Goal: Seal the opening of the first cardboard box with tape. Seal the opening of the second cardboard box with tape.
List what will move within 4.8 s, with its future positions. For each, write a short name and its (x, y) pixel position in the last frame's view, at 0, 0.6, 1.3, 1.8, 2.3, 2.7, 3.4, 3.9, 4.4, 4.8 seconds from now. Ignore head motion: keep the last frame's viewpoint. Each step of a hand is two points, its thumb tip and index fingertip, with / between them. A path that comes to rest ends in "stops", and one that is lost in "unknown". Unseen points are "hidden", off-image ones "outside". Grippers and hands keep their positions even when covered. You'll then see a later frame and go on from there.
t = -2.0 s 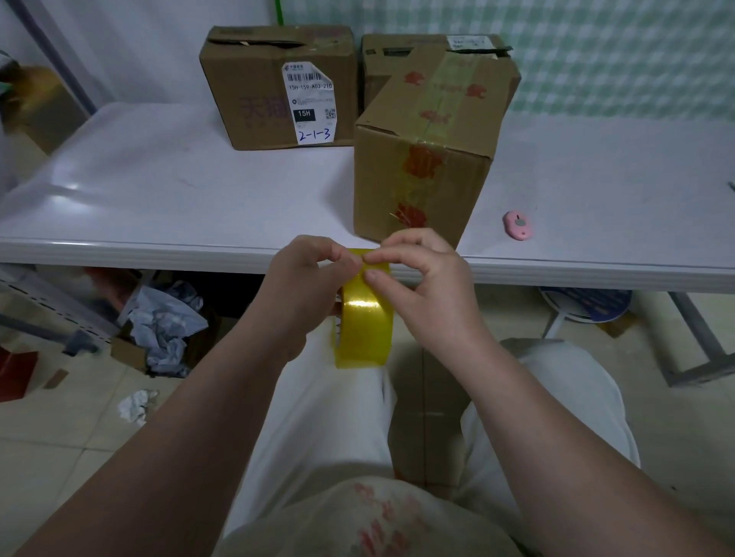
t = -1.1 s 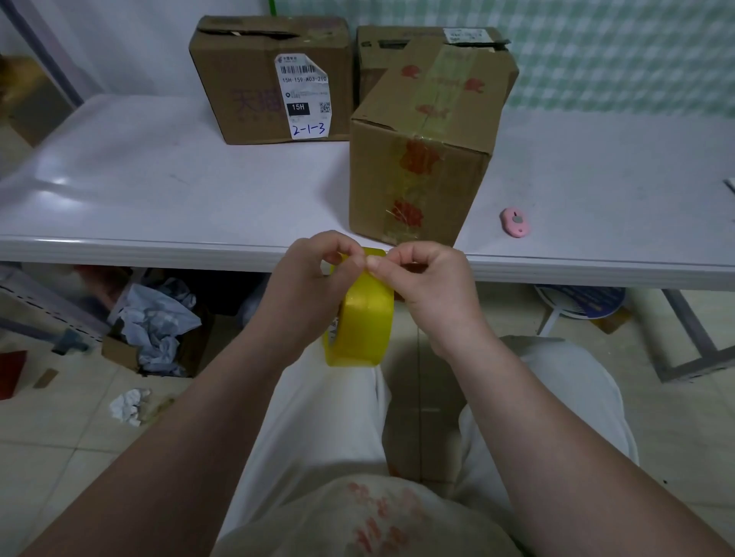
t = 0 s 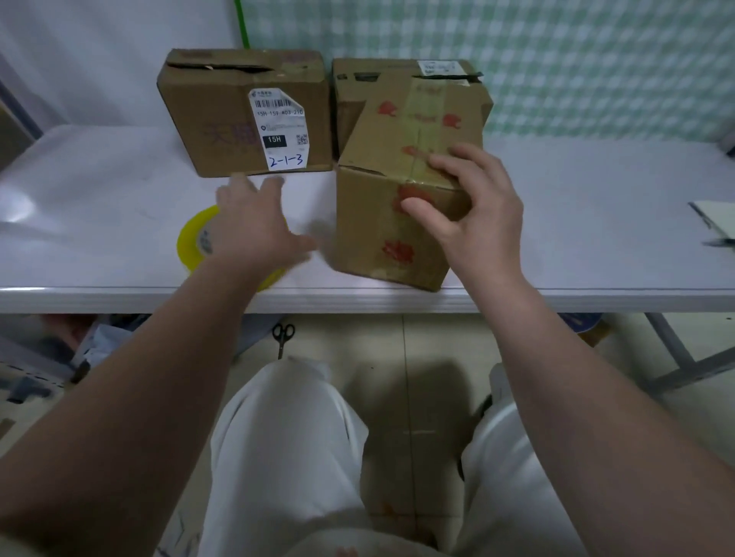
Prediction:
cardboard box with red prints: (408, 178) (411, 174) (429, 174) (477, 136) (599, 129) (642, 140) (641, 131) stops
Decathlon cardboard box: (396, 83) (396, 83) (396, 83) (396, 83) (396, 83) (396, 83) (396, 83) (410, 104) (427, 117) (441, 158)
left hand: (322, 237)/(280, 180) (410, 227)/(361, 156) (344, 144)/(377, 151) (392, 126)/(418, 126) (547, 88)/(567, 129) (559, 176)/(539, 168) (523, 111)/(518, 119) (362, 76)/(361, 66) (394, 92)/(394, 113) (391, 135)/(390, 126)
right hand: (407, 194)/(429, 160) (407, 198)/(451, 159) (505, 165)/(486, 170) (571, 111)/(573, 137) (709, 76)/(725, 87) (605, 93)/(612, 61) (566, 107)/(563, 96) (473, 97)/(474, 81) (491, 115)/(494, 105) (519, 149)/(519, 131)

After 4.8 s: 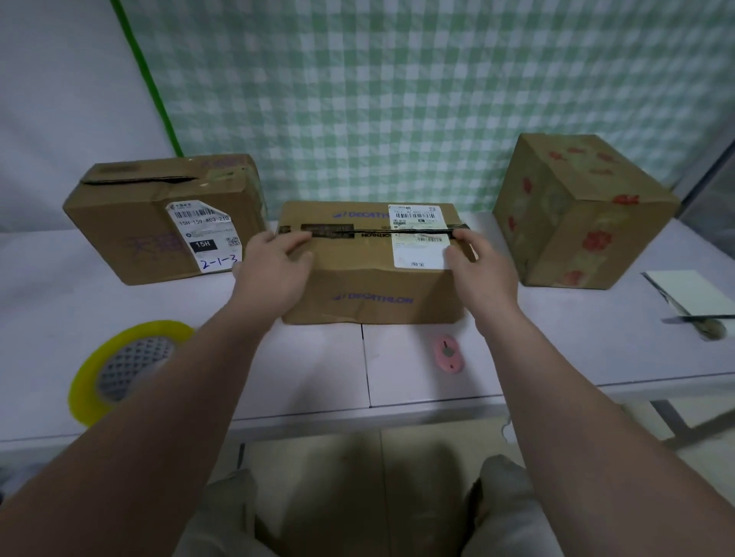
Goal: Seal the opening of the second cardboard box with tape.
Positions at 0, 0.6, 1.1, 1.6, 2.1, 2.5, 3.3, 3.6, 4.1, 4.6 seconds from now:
Decathlon cardboard box: (372, 262) (364, 243) (336, 279) (356, 285) (325, 293) (326, 298) (320, 306) (317, 318) (311, 313) (309, 315)
left hand: (312, 247)/(315, 233) (273, 208)/(278, 219) (214, 266)/(230, 272) (231, 267)/(237, 263) (298, 273)/(290, 246) (329, 304)/(335, 318) (325, 341)/(324, 333) (323, 325)/(332, 273) (332, 328)/(344, 279) (335, 325)/(342, 272)
right hand: (453, 247)/(453, 226) (451, 257)/(464, 213) (447, 270)/(413, 279) (481, 274)/(431, 278) (428, 295)/(425, 293) (375, 299)/(369, 302) (301, 342)/(322, 342) (335, 331)/(343, 341) (353, 328)/(369, 343) (354, 330)/(371, 338)

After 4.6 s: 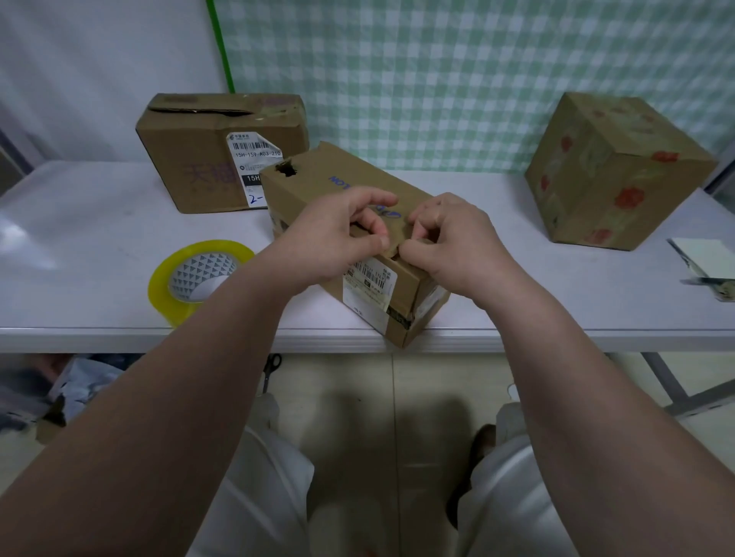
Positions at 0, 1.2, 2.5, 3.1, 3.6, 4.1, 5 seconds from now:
left hand: (390, 240)/(398, 195) (390, 242)/(400, 198) (412, 243)/(421, 203) (412, 248)/(421, 215) (401, 257)/(418, 232) (392, 248)/(410, 217) (404, 227)/(413, 203)
right hand: (406, 246)/(420, 255) (405, 243)/(414, 253) (416, 244)/(423, 257) (412, 243)/(421, 249) (406, 245)/(421, 258) (400, 245)/(418, 248) (422, 246)/(421, 227)

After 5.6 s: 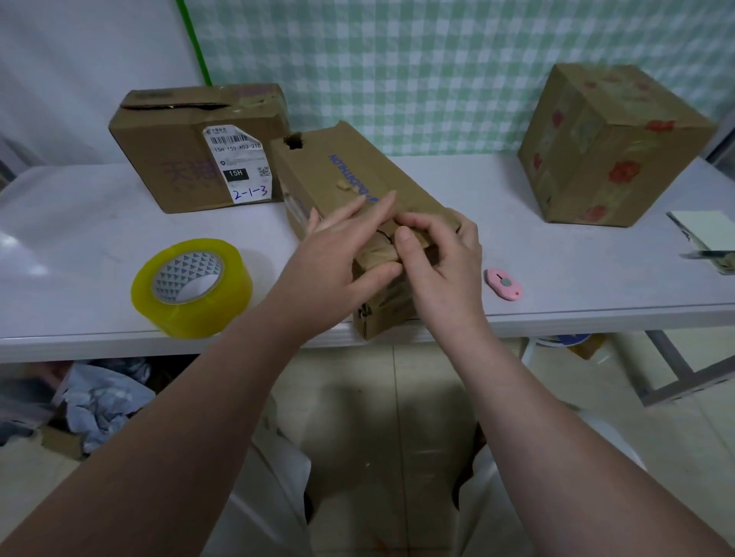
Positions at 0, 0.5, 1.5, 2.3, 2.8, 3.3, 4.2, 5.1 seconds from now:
left hand: (400, 260)/(391, 188) (371, 262)/(374, 201) (324, 218)/(356, 172) (301, 232)/(327, 177) (210, 254)/(228, 196) (271, 238)/(274, 197) (352, 253)/(355, 217) (238, 243)/(231, 217)
right hand: (398, 231)/(392, 218) (394, 230)/(390, 215) (347, 178)/(343, 192) (322, 192)/(335, 177) (226, 216)/(225, 199) (342, 203)/(340, 183) (376, 229)/(388, 227) (368, 217)/(359, 203)

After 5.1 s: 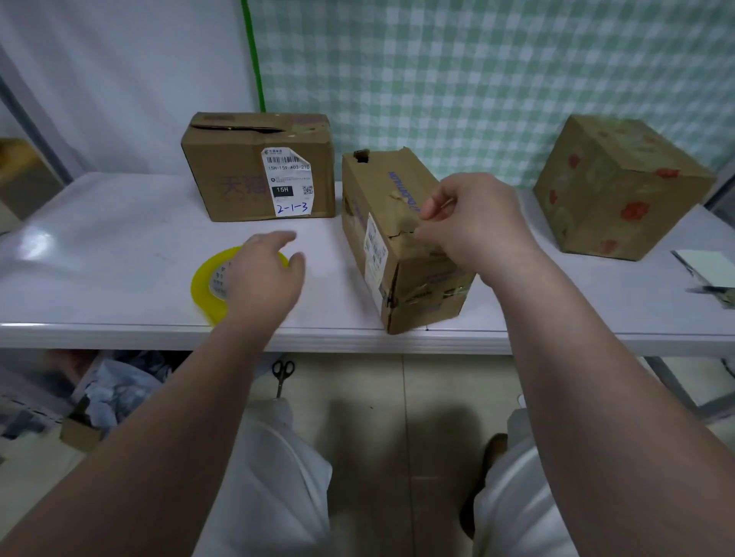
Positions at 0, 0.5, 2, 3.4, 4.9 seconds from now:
yellow tape roll: (239, 285) (260, 279) (425, 352) (428, 372) (420, 375)
left hand: (297, 249)/(290, 227) (276, 259)/(274, 229) (419, 328)/(422, 261) (455, 410)/(457, 313) (438, 392)/(422, 311)
right hand: (423, 232)/(419, 219) (359, 226)/(346, 236) (472, 349)/(402, 304) (403, 356)/(379, 340) (443, 360)/(395, 344)

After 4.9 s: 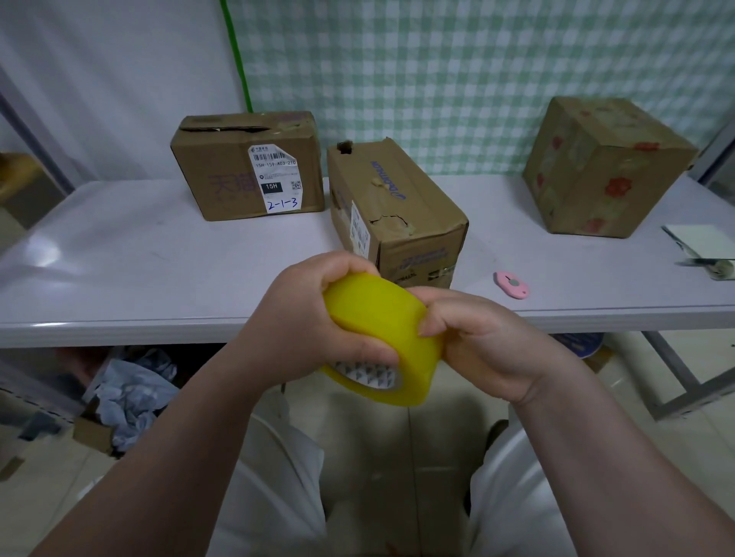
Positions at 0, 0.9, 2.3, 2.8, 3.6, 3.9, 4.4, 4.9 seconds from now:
yellow tape roll: (381, 339) (420, 350) (443, 325) (452, 334) (450, 327) (448, 333) (443, 339) (447, 343)
left hand: (402, 356)/(389, 284) (344, 368)/(356, 336) (377, 173)/(366, 188) (381, 155)/(370, 168) (380, 178)/(367, 192) (379, 183)/(367, 194) (367, 179)/(373, 174) (396, 288)/(415, 211)
right hand: (411, 329)/(372, 320) (379, 339)/(404, 339) (430, 261)/(424, 290) (432, 259)/(441, 303) (433, 256)/(450, 292) (431, 262)/(444, 297) (427, 270)/(446, 304) (429, 276)/(441, 313)

